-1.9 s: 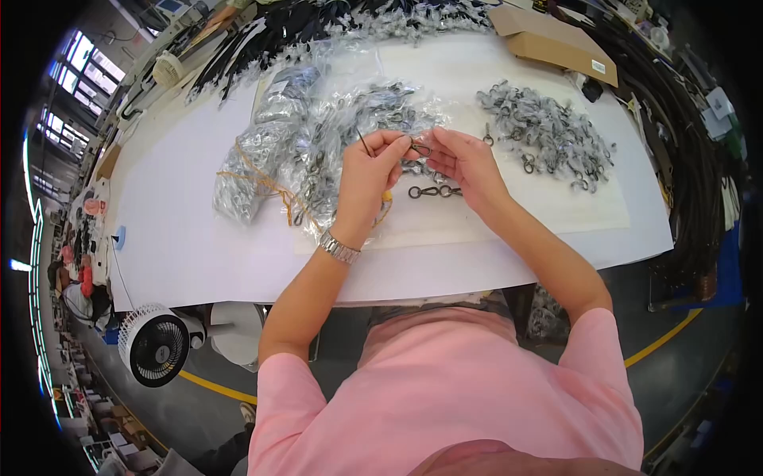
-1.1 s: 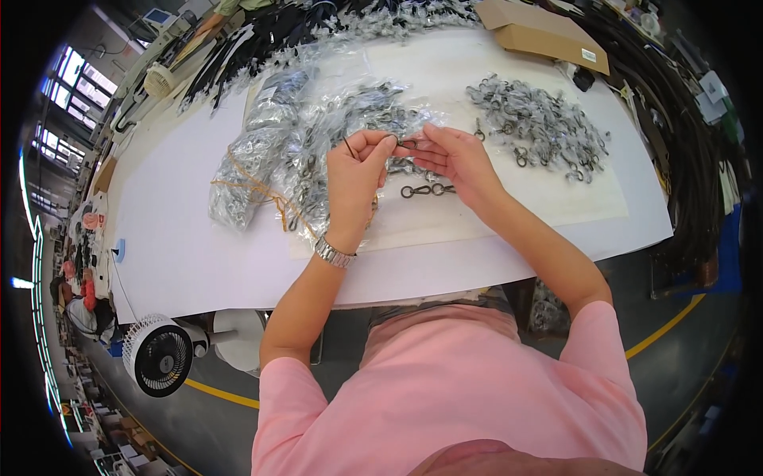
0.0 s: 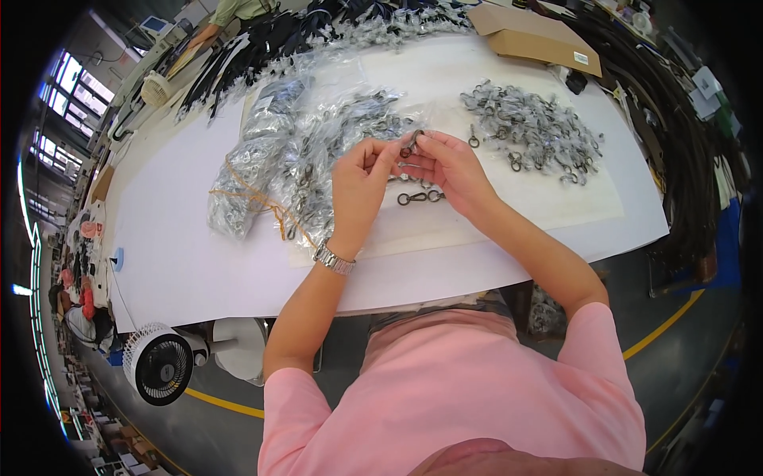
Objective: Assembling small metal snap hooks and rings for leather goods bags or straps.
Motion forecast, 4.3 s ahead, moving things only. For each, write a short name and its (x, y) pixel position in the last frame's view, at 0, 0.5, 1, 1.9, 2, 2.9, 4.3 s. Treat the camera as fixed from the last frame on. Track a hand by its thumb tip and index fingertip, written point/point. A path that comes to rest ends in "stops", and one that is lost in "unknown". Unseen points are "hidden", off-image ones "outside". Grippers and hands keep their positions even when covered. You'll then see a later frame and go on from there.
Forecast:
thin metal tool with yellow handle: (369, 170) (363, 170) (386, 158) (404, 150) (404, 150) (405, 154) (394, 139)
dark snap hook in clear plastic sleeve: (410, 145) (403, 162) (424, 163) (425, 157) (425, 157) (428, 151) (531, 90)
left hand: (398, 149)/(398, 156) (399, 150)/(398, 151) (415, 153)/(410, 155) (409, 148)/(404, 149) (410, 148)/(405, 149) (410, 153)/(412, 141) (407, 137)/(413, 144)
right hand: (421, 135)/(405, 139) (406, 148)/(399, 163) (435, 145)/(432, 159) (429, 154)/(423, 147) (430, 153)/(424, 144) (436, 141)/(438, 152) (532, 83)/(534, 61)

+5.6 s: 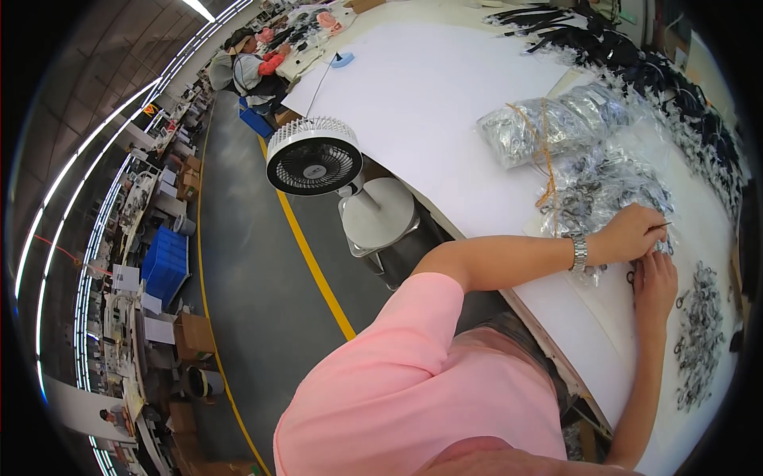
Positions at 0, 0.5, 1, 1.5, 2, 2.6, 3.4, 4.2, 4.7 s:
thin metal tool with yellow handle: (650, 230) (634, 235) (626, 237) (626, 223) (651, 236) (653, 247) (633, 252) (631, 235) (631, 226)
dark snap hook in clear plastic sleeve: (656, 250) (654, 257) (652, 249) (656, 240) (664, 267) (671, 276) (656, 266) (653, 257) (653, 238)
left hand: (662, 233)/(657, 240) (655, 252)/(648, 256) (653, 245)/(636, 259) (651, 206)/(645, 225) (662, 248)/(657, 256) (661, 272)/(656, 276) (655, 267)/(651, 271) (653, 251)/(652, 255) (656, 236)/(654, 242)
right hand: (645, 266)/(647, 255) (666, 256)/(660, 257) (661, 252)/(655, 254) (667, 251)/(660, 254) (682, 268)/(677, 270) (691, 263)/(686, 263) (673, 265)/(659, 256) stops

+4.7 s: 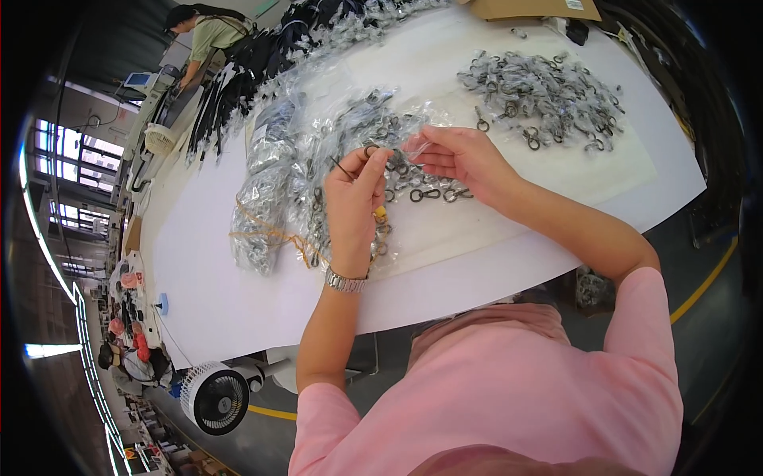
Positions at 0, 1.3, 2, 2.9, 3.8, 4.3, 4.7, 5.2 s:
thin metal tool with yellow handle: (356, 184) (389, 161) (387, 156) hidden hidden hidden hidden hidden
dark snap hook in clear plastic sleeve: (384, 155) (424, 155) (423, 147) (413, 162) (436, 164) (547, 85) hidden hidden
dark snap hook in clear plastic sleeve: (457, 194) (457, 194) (457, 194) (457, 194) (457, 194) (457, 194) (447, 174) (463, 169)
left hand: (380, 154)/(389, 154) (416, 158)/(413, 163) (408, 150)/(407, 155) (407, 163)/(412, 144) (422, 178)/(430, 143) (437, 181)/(438, 166) (424, 193)/(429, 180) (392, 179)/(396, 168)
right hand: (429, 125)/(415, 142) (434, 147)/(425, 144) (435, 149)/(430, 147) (418, 157)/(414, 165) (451, 150)/(448, 161) (533, 105)/(534, 77) (448, 193)/(452, 187) (471, 173)/(473, 173)

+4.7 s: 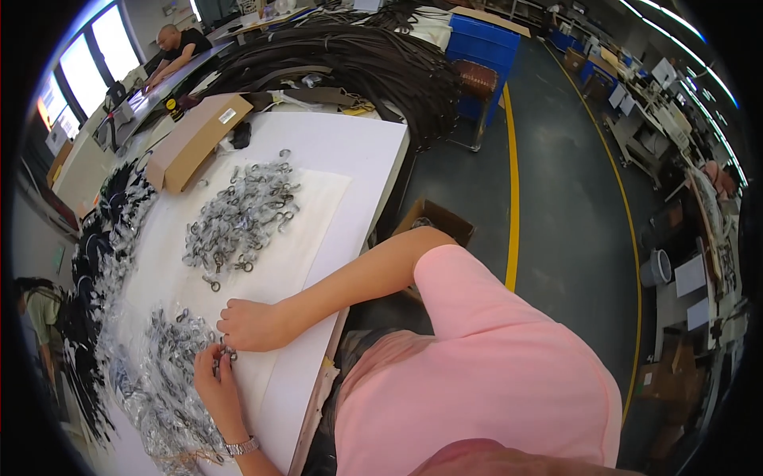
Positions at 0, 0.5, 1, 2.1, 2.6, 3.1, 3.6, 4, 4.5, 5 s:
thin metal tool with yellow handle: hidden hidden hidden (188, 388) (204, 375) (200, 375) (186, 381) (187, 387) (192, 378) (189, 383)
dark snap hook in clear plastic sleeve: (224, 337) (223, 328) (212, 382) (187, 348) (193, 347) (191, 347) (182, 351) (185, 348) (182, 349) (198, 358)
left hand: (226, 361)/(220, 351) (208, 367)/(203, 358) (187, 370)/(199, 378) (177, 356)/(182, 354) (203, 347)/(209, 343) (200, 351)/(208, 344) (180, 356)/(186, 350) (180, 355)/(181, 346) (190, 351)/(182, 341) (178, 356)/(186, 346)
right hand: (241, 346)/(241, 339) (237, 322)/(240, 320) (204, 374)/(214, 378) (184, 335)/(191, 343) (186, 334)/(193, 345) (178, 318)/(179, 333) (182, 315)/(183, 330) (184, 319)/(184, 332) (183, 333)/(183, 349) (189, 342)/(196, 356)

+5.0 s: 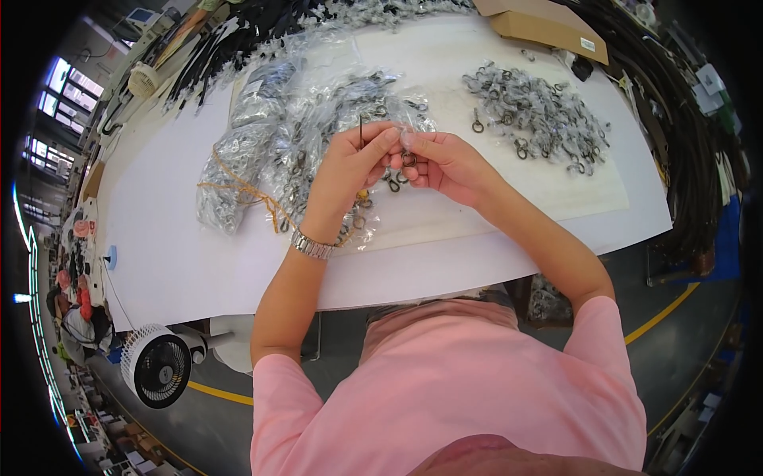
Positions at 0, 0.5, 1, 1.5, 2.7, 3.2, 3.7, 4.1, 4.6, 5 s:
thin metal tool with yellow handle: (362, 154) (364, 154) (367, 156) (367, 153) (390, 174) (363, 127) (349, 123) (350, 131) (351, 142) (358, 143)
dark snap hook in clear plastic sleeve: hidden hidden hidden hidden hidden hidden (400, 139) (402, 132) (383, 136) (391, 144)
left hand: (390, 127)/(401, 129) (397, 135)/(397, 139) (403, 142)/(400, 144) (398, 138)/(397, 139) (406, 144)/(420, 151) (376, 125)/(388, 127) (362, 113)/(373, 118) (395, 127)/(390, 132) (375, 129)/(374, 144) (384, 136)/(389, 141)
right hand: (412, 131)/(398, 145) (401, 153)/(400, 163) (418, 140)/(406, 165) (403, 147)/(403, 168) (416, 144)/(418, 140) (464, 117)/(455, 89) (404, 149)/(404, 146) (400, 113)/(399, 118) (392, 126)/(392, 135) (398, 130)/(389, 141)

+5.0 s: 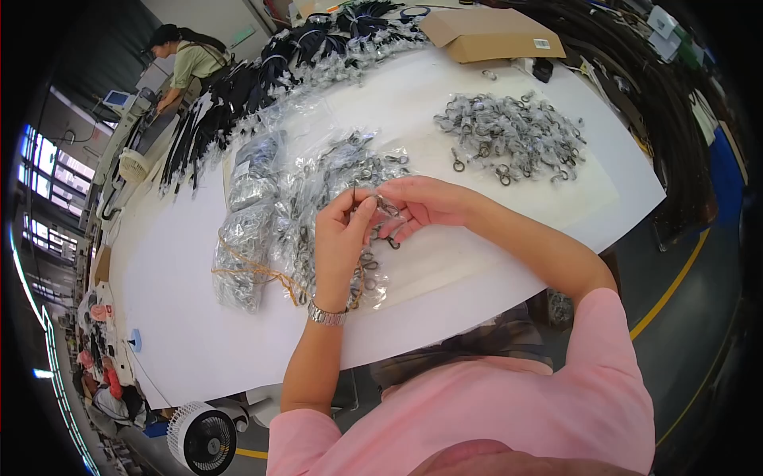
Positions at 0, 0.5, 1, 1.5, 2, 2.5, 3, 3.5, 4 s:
thin metal tool with yellow handle: (352, 211) (345, 217) (360, 202) (366, 194) (375, 188) (400, 181) (377, 173) (393, 199) (393, 217)
dark snap hook in clear plastic sleeve: (381, 205) (368, 217) (391, 200) (397, 189) (398, 191) (421, 192) (415, 179) (415, 184) (418, 196)
left hand: (374, 199)/(379, 202) (370, 201)/(374, 209) (376, 196)/(375, 195) (382, 189)/(373, 202) (388, 186)/(378, 194) (408, 185)/(400, 191) (397, 169)/(395, 179) (412, 188)/(416, 185) (419, 197)/(422, 202)
right hand: (386, 190)/(379, 202) (379, 219)/(394, 218) (388, 203)/(391, 209) (397, 187)/(396, 188) (406, 183)/(402, 191) (419, 184)/(419, 193) (427, 154)/(420, 162) (415, 161)/(398, 175) (418, 171)/(402, 183)

